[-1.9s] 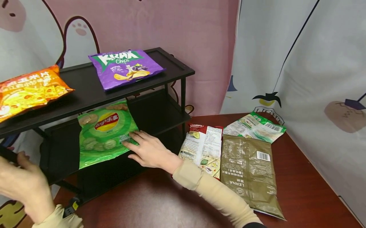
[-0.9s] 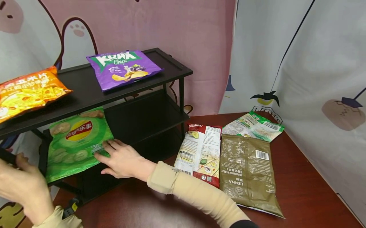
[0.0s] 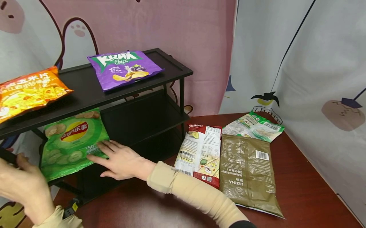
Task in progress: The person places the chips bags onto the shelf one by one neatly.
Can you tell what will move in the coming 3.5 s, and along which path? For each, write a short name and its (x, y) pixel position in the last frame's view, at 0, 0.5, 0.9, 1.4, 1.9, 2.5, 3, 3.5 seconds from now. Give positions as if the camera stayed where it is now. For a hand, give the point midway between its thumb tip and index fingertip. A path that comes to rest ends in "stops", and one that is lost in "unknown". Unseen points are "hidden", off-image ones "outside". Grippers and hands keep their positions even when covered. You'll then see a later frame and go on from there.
light blue and brown cassava chips bag: (247, 171) (247, 171) (247, 171) (247, 171) (247, 170) (245, 165) (246, 153) (249, 130)
right hand: (98, 166) (138, 146) (195, 136) (248, 143) (267, 163) (270, 155) (271, 141) (277, 124)

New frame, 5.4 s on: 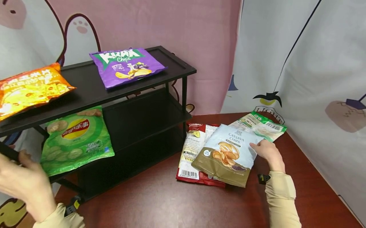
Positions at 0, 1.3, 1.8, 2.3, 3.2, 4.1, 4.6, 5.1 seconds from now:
light blue and brown cassava chips bag: (229, 155) (229, 153) (232, 151) (233, 145) (219, 140) (161, 139) (152, 137) (153, 141)
right hand: (259, 149) (259, 135) (259, 131) (260, 128) (250, 119) (181, 108) (172, 102) (164, 126)

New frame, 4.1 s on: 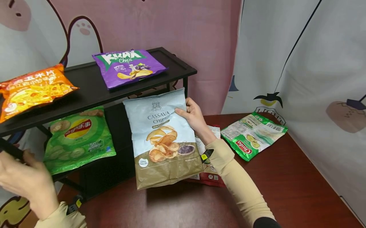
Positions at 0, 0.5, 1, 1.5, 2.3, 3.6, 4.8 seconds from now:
light blue and brown cassava chips bag: (162, 139) (153, 137) (154, 140) (153, 139) (146, 122) (143, 119) (144, 118)
right hand: (182, 108) (173, 103) (164, 126) (159, 162) (153, 140) (149, 139) (209, 133)

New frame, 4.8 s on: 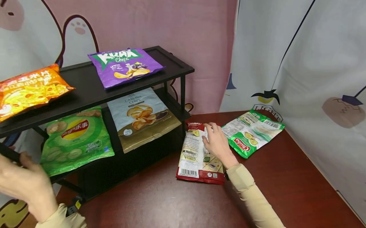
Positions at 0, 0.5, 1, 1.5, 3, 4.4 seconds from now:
red Chuba chips bag: (200, 153) (200, 152) (201, 152) (206, 147) (206, 147) (214, 148)
right hand: (207, 131) (220, 151) (221, 146) (224, 134) (215, 135) (228, 142)

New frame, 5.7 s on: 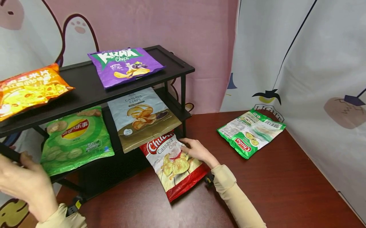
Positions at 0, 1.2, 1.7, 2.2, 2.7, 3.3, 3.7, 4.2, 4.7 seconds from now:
red Chuba chips bag: (173, 162) (152, 167) (147, 167) (148, 168) (147, 170) (138, 171) (131, 167) (131, 168) (123, 167)
right hand: (184, 145) (172, 154) (165, 154) (165, 156) (166, 174) (157, 175) (149, 172) (153, 177) (143, 175)

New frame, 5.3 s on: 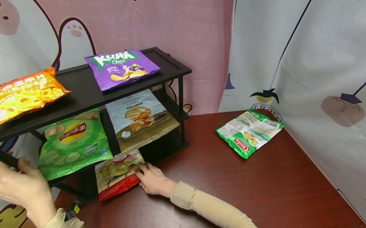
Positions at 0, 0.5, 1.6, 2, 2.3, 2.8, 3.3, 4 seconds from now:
left hand: (7, 154) (12, 156) (15, 156) (15, 155) (15, 155) (11, 154) stops
right hand: (140, 178) (137, 179) (187, 147) (235, 144) (245, 149) (247, 147) (248, 142) (251, 128)

